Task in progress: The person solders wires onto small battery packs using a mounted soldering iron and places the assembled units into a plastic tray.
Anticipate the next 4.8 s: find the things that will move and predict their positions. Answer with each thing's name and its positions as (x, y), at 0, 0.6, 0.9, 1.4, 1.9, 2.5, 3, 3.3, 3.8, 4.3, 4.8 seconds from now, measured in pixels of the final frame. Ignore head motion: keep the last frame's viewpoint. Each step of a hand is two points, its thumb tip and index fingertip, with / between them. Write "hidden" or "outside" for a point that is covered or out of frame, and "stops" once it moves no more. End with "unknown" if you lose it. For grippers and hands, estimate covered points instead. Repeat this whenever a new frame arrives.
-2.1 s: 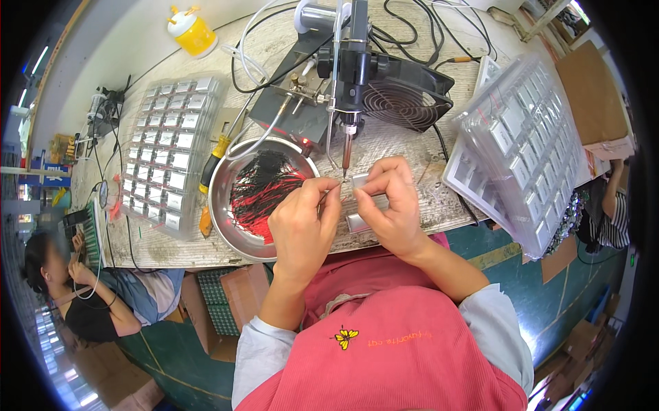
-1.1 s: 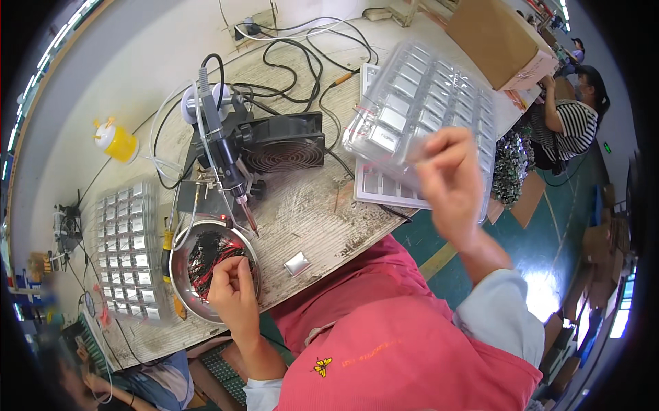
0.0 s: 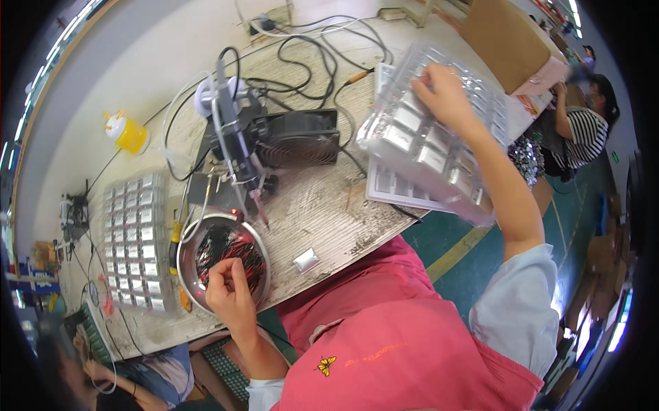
silver battery pack: hidden (447, 75) (415, 186) (331, 235) (314, 235) (307, 242) (310, 251) (307, 252) (305, 224) (298, 217) (293, 213)
short red wire: hidden hidden hidden hidden (228, 255) (293, 256) (291, 263) (298, 261) (283, 248) (280, 237) (276, 233)
left hand: (236, 262)/(236, 262) (224, 270)/(218, 265) (232, 271)/(228, 269) (228, 271)/(225, 272) (225, 267)/(221, 259) (295, 269)/(290, 264) (291, 268)/(285, 265) (297, 267)/(290, 263) (281, 256)/(276, 252) (278, 246)/(273, 243) (271, 242)/(267, 239)
right hand: (415, 83)/(426, 82) (445, 83)/(451, 85) (422, 186)/(442, 186) (338, 250)/(348, 235) (321, 250)/(322, 247) (319, 265)/(320, 257) (322, 275)/(323, 266) (322, 271)/(323, 263) (312, 243)/(316, 237) (303, 235)/(308, 230) (296, 233)/(301, 226)

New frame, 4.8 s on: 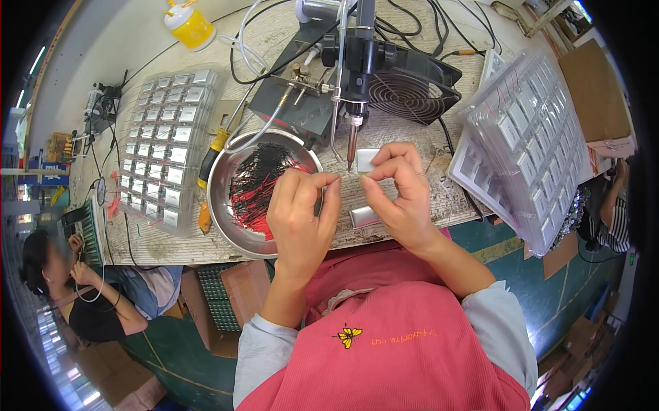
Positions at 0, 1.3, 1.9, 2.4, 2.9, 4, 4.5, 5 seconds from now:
silver battery pack: (369, 160) (370, 166) (377, 172) (377, 170) (382, 172) (374, 164) (372, 163) (369, 162)
short red wire: (341, 176) (344, 176) (349, 186) (345, 185) (356, 193) (347, 192) stops
short black wire: hidden hidden hidden hidden (264, 183) (335, 180) stops
left hand: (331, 184)/(329, 179) (339, 187)/(334, 182) (342, 197)/(336, 192) (263, 191)/(259, 185) (260, 191)/(258, 185) (327, 189)/(324, 184) (331, 186)/(325, 181) (334, 184)/(329, 178)
right hand: (364, 184)/(374, 178) (365, 190)/(375, 184) (377, 190)/(384, 184) (378, 188)/(385, 184) (380, 188)/(387, 184) (365, 184)/(375, 181) unknown

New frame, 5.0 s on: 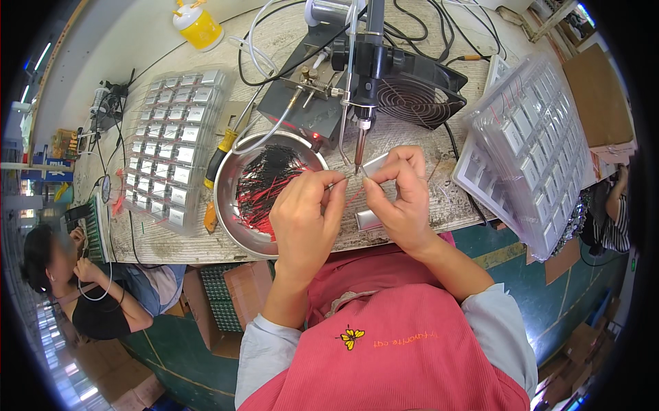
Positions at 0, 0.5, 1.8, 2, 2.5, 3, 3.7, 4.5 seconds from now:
silver battery pack: (376, 165) hidden (376, 168) (376, 169) (376, 171) (386, 176) (373, 177) (374, 177)
short black wire: (345, 179) (348, 177) (350, 179) (349, 180) (348, 181) (333, 188) (342, 180) (344, 181)

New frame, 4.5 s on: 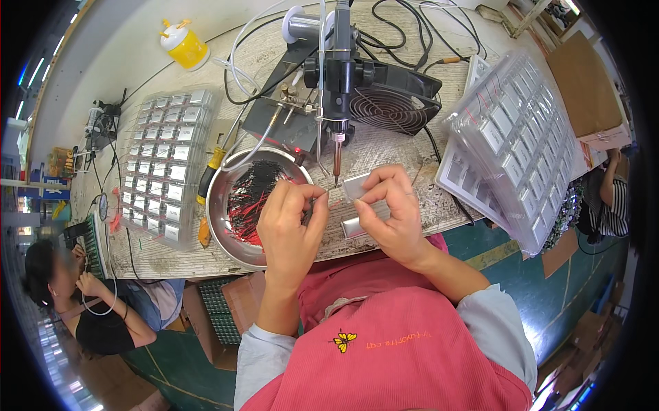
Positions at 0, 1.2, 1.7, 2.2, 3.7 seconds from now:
silver battery pack: (356, 186) hidden hidden (355, 186) (524, 90)

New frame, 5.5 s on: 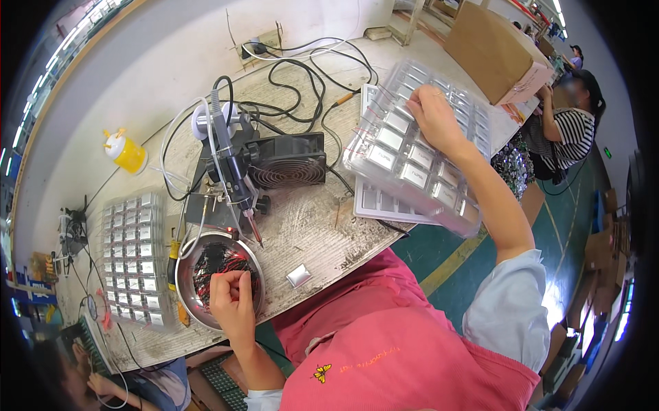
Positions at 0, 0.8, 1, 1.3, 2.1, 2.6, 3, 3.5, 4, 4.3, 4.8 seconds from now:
silver battery pack: hidden hidden hidden hidden (341, 251) (315, 286) (309, 284) (317, 273) (316, 286) (322, 267) (318, 259)
left hand: (245, 275)/(242, 277) (232, 284)/(229, 285) (229, 284)/(226, 287) (225, 286)/(223, 288) (256, 294)/(253, 294) (308, 298)/(291, 279) (299, 295)/(286, 281) (306, 300)/(301, 298) (307, 294)/(308, 293) (257, 291)/(248, 281) (219, 278)/(216, 277)
right hand: (409, 104)/(414, 101) (417, 80)/(418, 78) (412, 80)/(414, 78) (402, 89)/(410, 88) (353, 249)/(365, 243) (327, 299)/(330, 286) (323, 297)/(325, 289) (325, 293)/(327, 283) (333, 303)/(336, 295) (333, 282)/(336, 274) (328, 276)/(333, 267)

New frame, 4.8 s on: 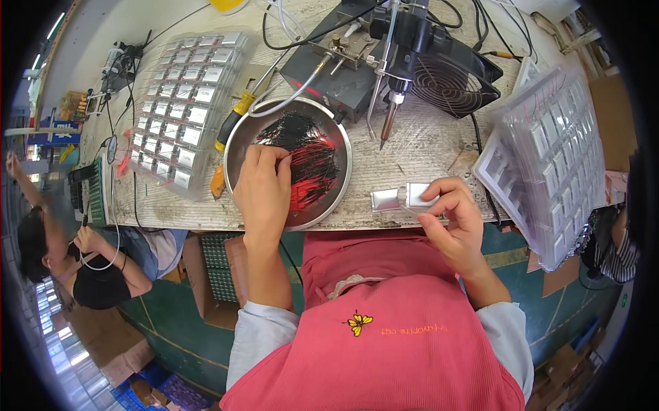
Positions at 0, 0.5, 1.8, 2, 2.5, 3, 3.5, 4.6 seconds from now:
silver battery pack: (420, 195) (419, 187) (402, 144) stops
short red wire: hidden (289, 158) (339, 154) (343, 154) (350, 154) (359, 151) (367, 151) (370, 151)
left hand: (284, 157)/(280, 154) (281, 161)/(276, 162) (331, 160)/(330, 156) (335, 161)/(332, 155) (343, 162)/(339, 158) (351, 158)/(349, 156) (358, 157)/(355, 153) (361, 160)/(358, 156)
right hand: (419, 219)/(431, 213) (421, 203)/(431, 200) (399, 170)/(411, 167) unknown

